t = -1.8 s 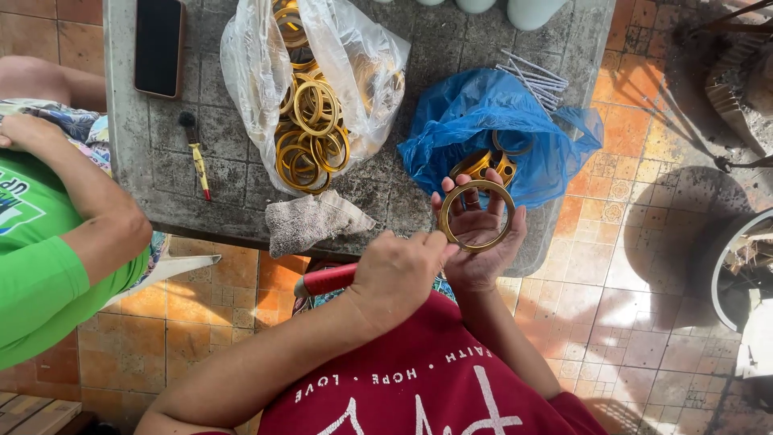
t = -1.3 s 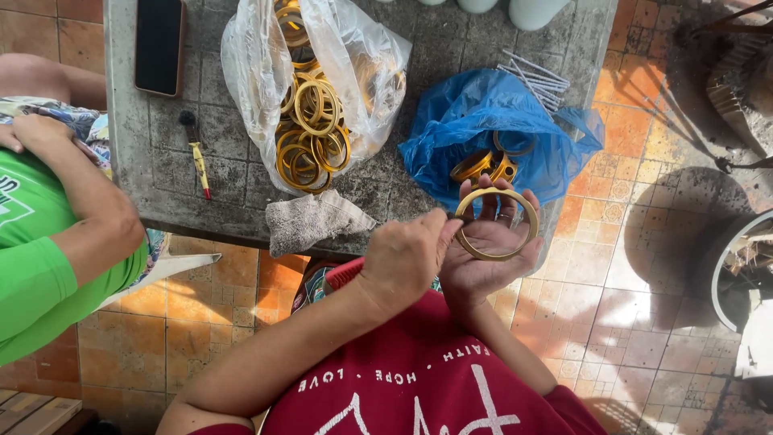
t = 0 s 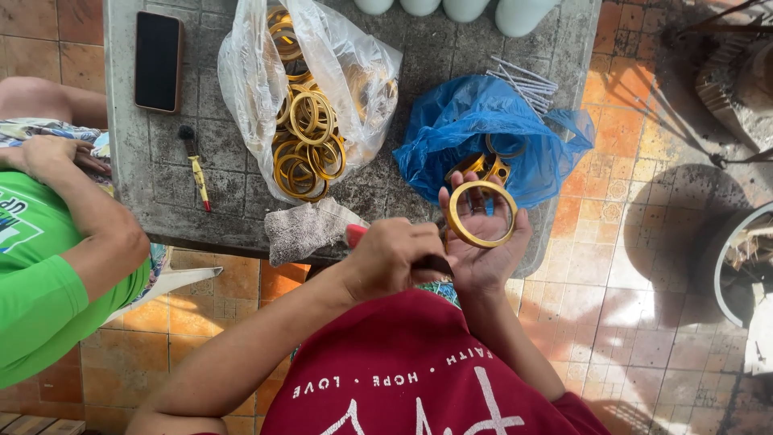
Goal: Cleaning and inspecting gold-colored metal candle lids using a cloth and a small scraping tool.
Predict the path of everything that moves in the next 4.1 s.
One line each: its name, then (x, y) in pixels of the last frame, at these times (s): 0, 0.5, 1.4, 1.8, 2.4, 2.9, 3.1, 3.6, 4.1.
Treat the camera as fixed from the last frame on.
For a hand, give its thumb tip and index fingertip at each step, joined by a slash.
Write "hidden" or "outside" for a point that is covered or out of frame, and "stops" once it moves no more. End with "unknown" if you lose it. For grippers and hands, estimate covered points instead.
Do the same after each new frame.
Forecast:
red-handled scraping knife: (396, 249) (415, 230) (304, 229) (252, 157) (407, 223) stops
gold ring lid: (482, 214) (461, 219) (495, 169) (486, 103) hidden hidden hidden hidden hidden
gold ring lid: hidden hidden hidden hidden (494, 139) (453, 175) (470, 175) (449, 179) (479, 200)
gold ring lid: hidden hidden hidden hidden hidden (451, 174) (462, 175) (441, 179) (428, 196)
left hand: (451, 279)/(439, 263) (451, 241)/(430, 242) (335, 172)/(337, 174) (274, 102)/(270, 110) (397, 202)/(380, 178) (460, 215)/(452, 191) (459, 208)/(449, 203) (445, 196)/(443, 188) (420, 211)/(423, 203)
right hand: (524, 211)/(494, 182) (508, 220)/(485, 185) (509, 161)/(494, 156) (507, 100)/(511, 87) (499, 139)/(505, 138) (486, 175)/(474, 177) (475, 199)/(473, 197) (470, 206)/(465, 200) (469, 197)/(475, 190)

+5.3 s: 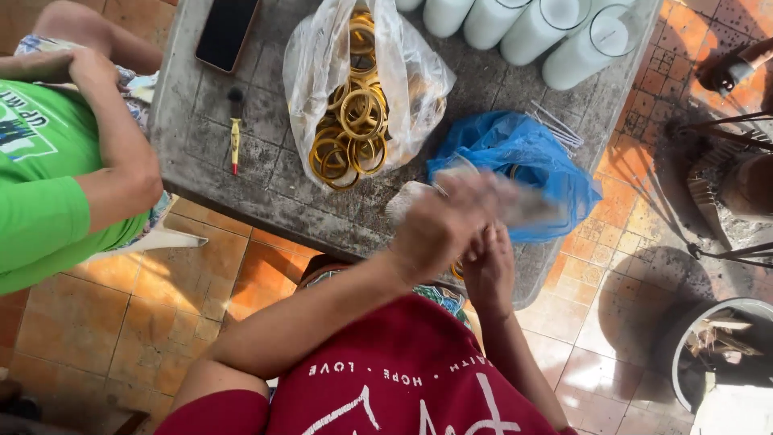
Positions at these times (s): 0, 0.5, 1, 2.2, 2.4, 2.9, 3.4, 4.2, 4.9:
grey cloth: (471, 199) (433, 213) (359, 241) (474, 220) (441, 201) (397, 175) (314, 203) (379, 234) (394, 209)
gold ring lid: hidden hidden (408, 209) (448, 213) (457, 213) (457, 220) (454, 213) hidden hidden
left hand: (473, 206)/(494, 187) (455, 245)/(473, 241) (357, 244)/(366, 222) (459, 225)/(471, 218) (442, 199)/(427, 157) (401, 187)/(399, 187) (355, 203)/(367, 191) (371, 250)/(372, 222) (391, 198)/(390, 174)
right hand: (493, 232)/(484, 224) (487, 220)/(482, 215) (409, 162)/(413, 157) (496, 213)/(471, 216) (479, 222)/(467, 214) (484, 232)/(473, 223) (476, 224)/(470, 216) (501, 166)/(505, 169) (560, 196)/(550, 184)

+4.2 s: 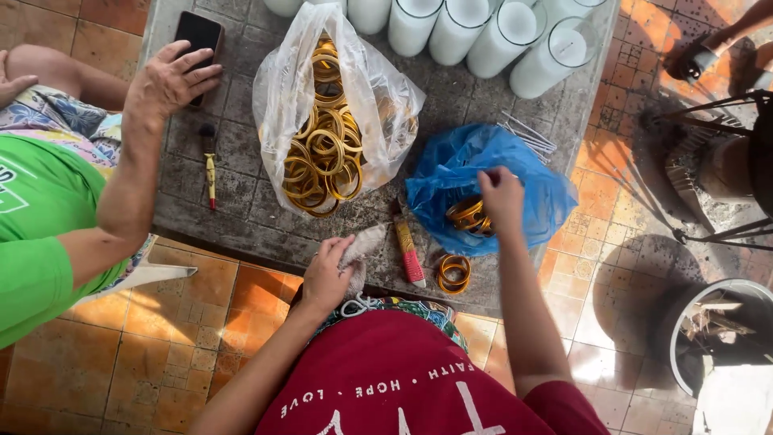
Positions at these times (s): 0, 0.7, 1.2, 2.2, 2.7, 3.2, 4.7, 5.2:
red-handled scraping knife: (406, 244) (406, 244) (406, 244) (406, 244) (406, 244) (406, 244) (487, 276) (430, 276)
grey cloth: (360, 251) (372, 228) (389, 174) (374, 260) stops
gold ring lid: hidden (503, 209) (463, 231) (404, 226) (436, 242) (498, 260) (508, 251) (498, 256)
left hand: (354, 267)/(353, 239) (368, 217)/(365, 193) (386, 179)/(403, 162) (389, 223)/(394, 216) (417, 224)/(422, 231) (410, 246)/(388, 216) (502, 259)/(481, 259) (474, 242)/(468, 247)
right hand: (478, 173)/(482, 175) (534, 205)/(523, 193) (485, 252)/(487, 234) (444, 217)/(432, 208) (446, 242)/(445, 208) (489, 253)/(516, 239) (545, 266)/(529, 261) (508, 269)/(526, 231)

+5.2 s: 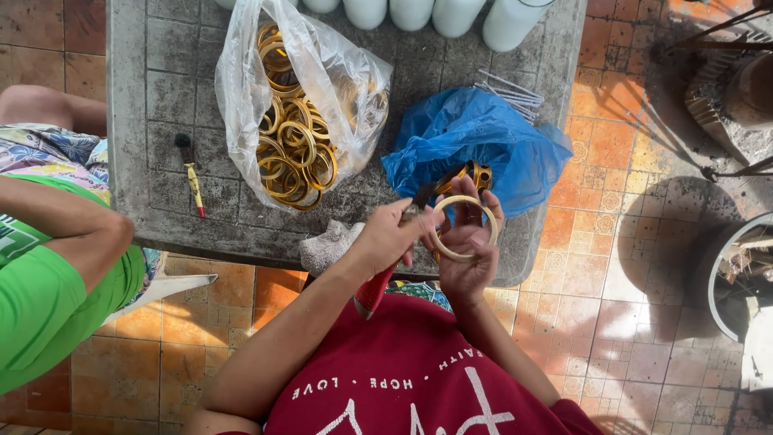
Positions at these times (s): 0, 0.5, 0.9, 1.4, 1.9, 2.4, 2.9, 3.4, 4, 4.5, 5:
red-handled scraping knife: (393, 256) (376, 241) (365, 237) (356, 232) (287, 248) (385, 232) (403, 226) (399, 224) (364, 252) (388, 213) (381, 200)
grey cloth: (330, 248) (330, 248) (330, 248) (330, 248) (330, 248) (330, 248) (330, 248) (330, 248) (330, 248) (330, 248) (426, 255)
gold ring lid: (464, 227) (447, 219) (427, 218) (402, 227) hidden hidden hidden hidden hidden hidden hidden
gold ring lid: hidden hidden hidden hidden hidden (463, 194) (458, 197) (443, 190) (424, 215) (447, 218) (429, 216)
gold ring lid: hidden hidden hidden hidden hidden hidden (436, 190) (423, 176) (354, 184) stops
left hand: (436, 215)/(434, 221) (418, 226)/(417, 223) (406, 224)/(403, 222) (384, 235)/(380, 233) (309, 202)/(306, 198) (433, 229)/(435, 206) (449, 218)/(438, 212) (438, 225)/(435, 213) (403, 209)/(404, 221) (383, 185)/(360, 178) (444, 269)/(453, 252)
right hand: (474, 239)/(490, 197) (465, 218)/(462, 202) (463, 214)/(441, 208) (441, 201)/(420, 224) (458, 142)/(471, 146) (495, 197)/(485, 193) (479, 191)/(468, 189) (486, 185)/(463, 155) (427, 266)/(451, 174) (469, 201)/(438, 182) (455, 197)/(421, 184)

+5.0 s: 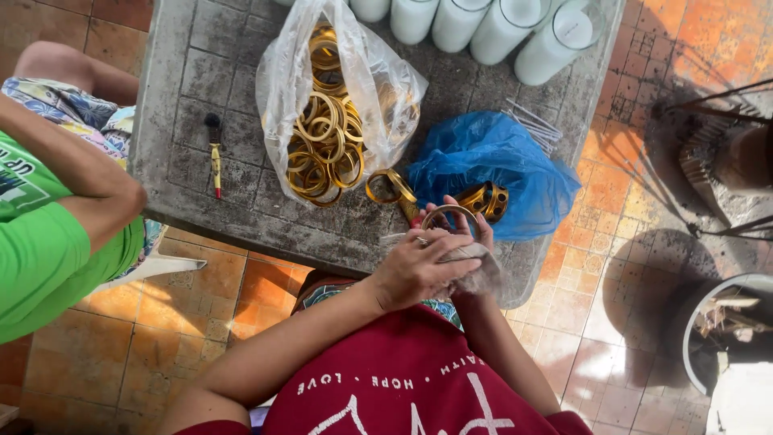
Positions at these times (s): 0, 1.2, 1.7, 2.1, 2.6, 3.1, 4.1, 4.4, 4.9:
red-handled scraping knife: (407, 208) (414, 221) (364, 235) (371, 242) (384, 256) (374, 249) (387, 276) (382, 267) (390, 276)
grey cloth: (459, 263) (365, 222) stops
gold ring lid: (452, 230) (506, 248) (510, 255) (493, 253) (490, 259) (488, 259) (494, 251) stops
left hand: (467, 280)/(479, 265) (417, 220)/(399, 237) (387, 223)/(374, 225) (466, 263)/(445, 268) (451, 248)/(444, 254) (450, 241)/(444, 247) (455, 267)/(446, 278) (451, 251)/(440, 261) (462, 270)/(450, 277)
right hand: (480, 214)/(448, 198) (548, 238)/(513, 210) (553, 244)/(523, 213) (538, 238)/(502, 209) (529, 239)/(488, 220) (523, 236)/(481, 221) (533, 240)/(496, 215) (538, 242)/(502, 214) (538, 238)/(502, 211)

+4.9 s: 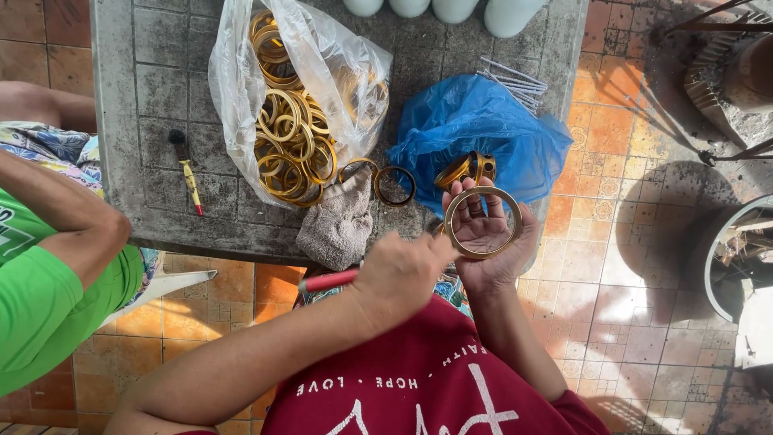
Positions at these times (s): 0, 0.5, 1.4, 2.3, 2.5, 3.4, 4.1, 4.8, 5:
red-handled scraping knife: (372, 271) (367, 250) (392, 233) (358, 200) (383, 216) (389, 238) stops
grey cloth: (337, 222) (337, 222) (337, 222) (337, 222) (337, 222) (327, 152) (325, 221) (328, 233) (333, 234)
gold ring lid: (482, 222) (482, 225) (459, 218) (457, 215) (454, 215) (419, 212) (398, 200) hidden hidden
dark gold ring lid: (394, 185) (394, 185) (394, 185) (394, 185) (394, 185) (394, 185) (392, 178) (391, 172) (413, 184)
left hand: (447, 253)/(435, 262) (438, 225)/(428, 238) (439, 215)/(427, 210) (391, 182)/(389, 189) (387, 179)/(378, 178) (349, 181)/(363, 157) (334, 250)/(335, 215) (332, 260)/(337, 227) (335, 263)/(341, 230)
right hand: (523, 207)/(482, 182) (520, 208)/(480, 186) (485, 211)/(461, 185) (493, 196)/(451, 176) (489, 196)/(444, 179) (415, 230)/(399, 225) (375, 198)/(365, 174) (381, 205)/(385, 159) (400, 203)/(412, 148)

